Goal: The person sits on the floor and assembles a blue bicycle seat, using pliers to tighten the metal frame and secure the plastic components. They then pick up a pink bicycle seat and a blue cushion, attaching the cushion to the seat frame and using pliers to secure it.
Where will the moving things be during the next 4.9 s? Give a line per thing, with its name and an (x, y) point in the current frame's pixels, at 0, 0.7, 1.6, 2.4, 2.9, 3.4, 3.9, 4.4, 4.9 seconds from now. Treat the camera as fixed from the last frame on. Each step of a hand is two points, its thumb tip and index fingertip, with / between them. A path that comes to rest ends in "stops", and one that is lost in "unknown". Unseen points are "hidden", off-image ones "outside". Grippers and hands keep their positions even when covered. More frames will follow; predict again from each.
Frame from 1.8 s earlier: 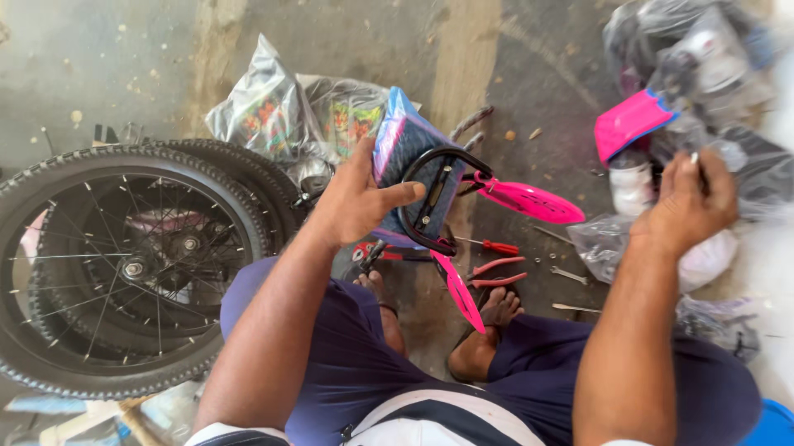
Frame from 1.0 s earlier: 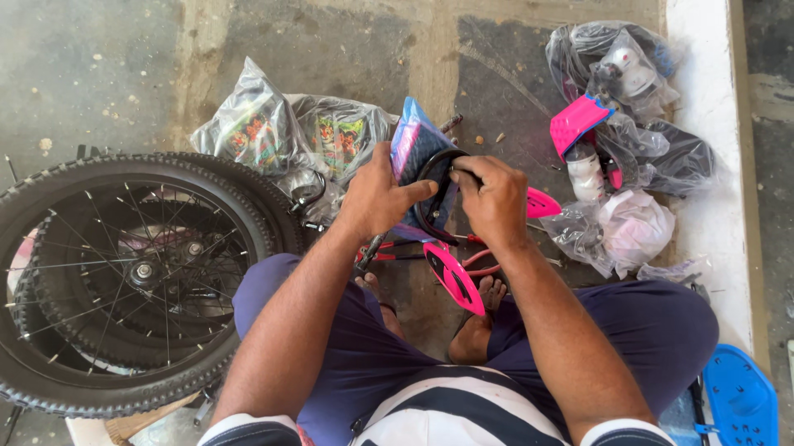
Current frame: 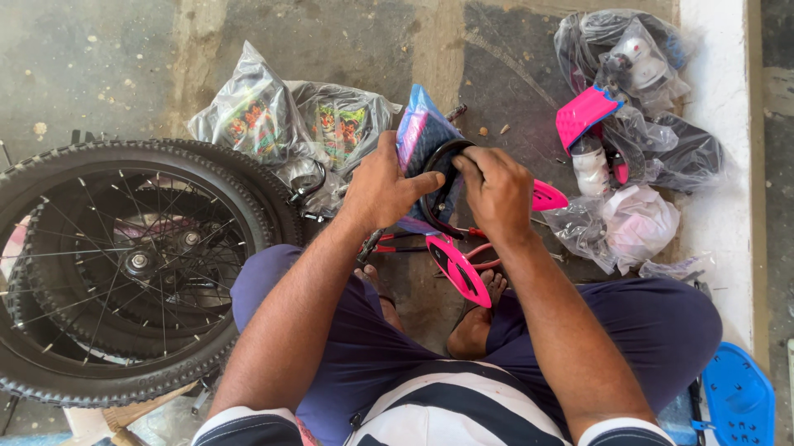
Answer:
blue cushioned bicycle seat with black frame and pink side guards: (432, 167) (435, 164) (436, 165) (434, 172) (436, 173) (439, 174) (434, 186) stops
left hand: (438, 181)/(397, 154) (443, 175)/(395, 143) (442, 176)/(401, 149) (430, 188)/(401, 140) (430, 187)/(401, 138) (430, 196)/(407, 144) (423, 210)/(415, 156) stops
right hand: (461, 158)/(466, 153) (461, 157)/(474, 155) (457, 152)/(474, 166) (470, 169)/(474, 149) (470, 167)/(472, 146) (432, 234)/(448, 217) (470, 198)/(476, 175) stops

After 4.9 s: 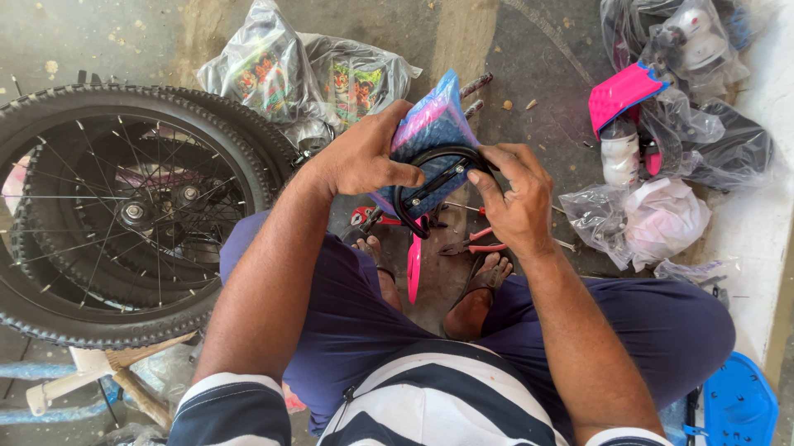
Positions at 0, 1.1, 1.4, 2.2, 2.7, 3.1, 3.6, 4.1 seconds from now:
blue cushioned bicycle seat with black frame and pink side guards: (434, 155) (443, 148) (444, 153) (455, 153) (424, 145) (428, 144) (431, 141) (451, 143)
pliers with pink-red handles: (475, 243) (475, 243) (475, 243) (487, 241) (492, 240) (475, 239) (576, 248) (643, 229)
left hand: (419, 182)/(417, 123) (428, 177)/(422, 113) (427, 183)/(423, 117) (451, 179)/(420, 134) (418, 157)/(394, 110) (431, 162)/(388, 109) (434, 156)/(394, 126) (459, 168)/(417, 127)
right hand: (471, 171)/(480, 149) (423, 210)/(444, 200) (481, 166)/(490, 141) (485, 146)/(493, 159) (471, 260)/(469, 264) (459, 252)/(465, 257) (578, 255)/(605, 262) (659, 281)/(645, 248)

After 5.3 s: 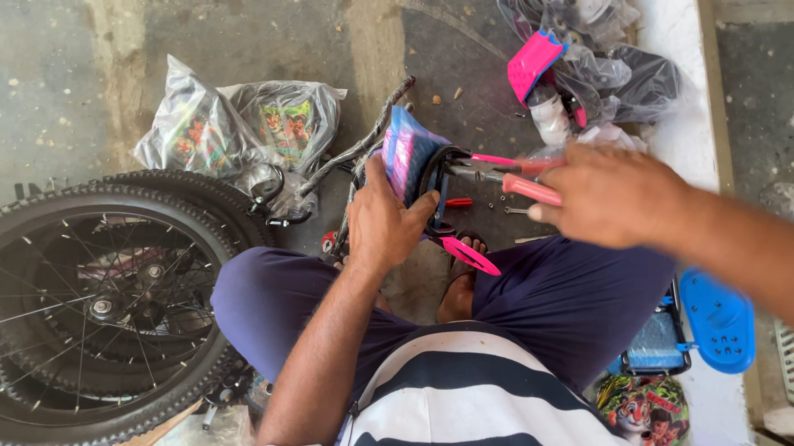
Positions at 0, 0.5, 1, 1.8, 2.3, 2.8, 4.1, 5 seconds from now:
right hand: (535, 217)/(555, 192) (554, 188)/(546, 151) (548, 214)/(542, 171) (562, 184)/(539, 144) (549, 206)/(537, 164) (531, 221)/(539, 199) (545, 205)/(529, 169) (553, 185)/(526, 147)

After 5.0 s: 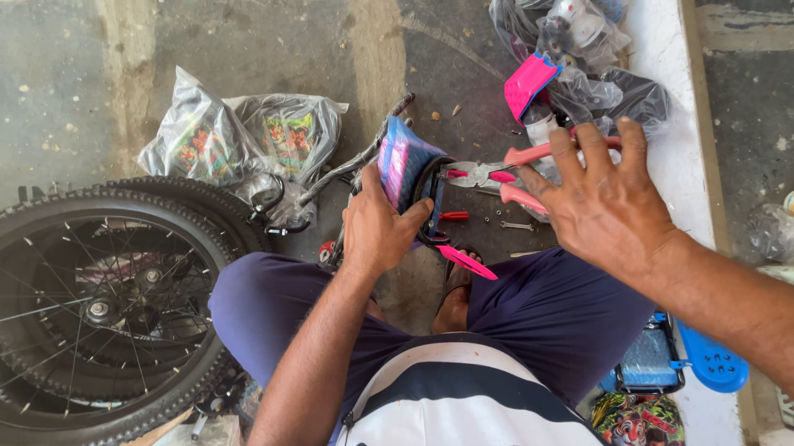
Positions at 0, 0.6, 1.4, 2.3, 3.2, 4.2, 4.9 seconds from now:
right hand: (547, 193)/(521, 156) (546, 191)/(522, 155) (551, 212)/(533, 183) (540, 225)/(545, 183) (555, 212)/(545, 179) (554, 205)/(564, 174) (551, 214)/(550, 170)

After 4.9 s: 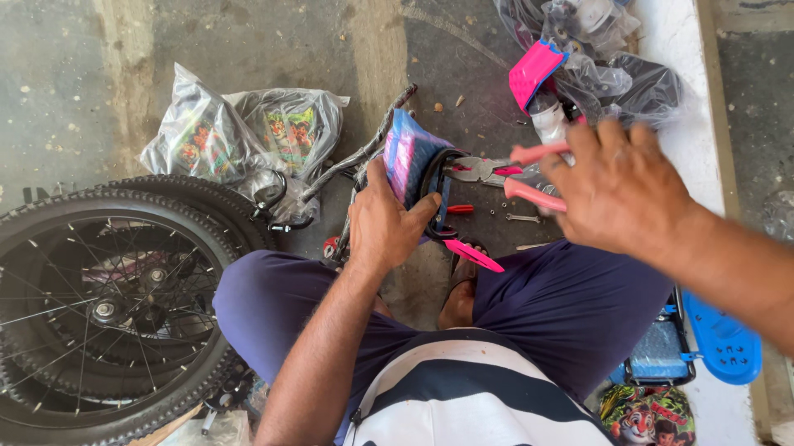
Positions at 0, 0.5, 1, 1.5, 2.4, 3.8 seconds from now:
right hand: (560, 208)/(559, 162) (548, 215)/(568, 171) (535, 230)/(563, 201) (560, 204)/(568, 164) (558, 204)/(575, 172) (567, 180)/(574, 144)

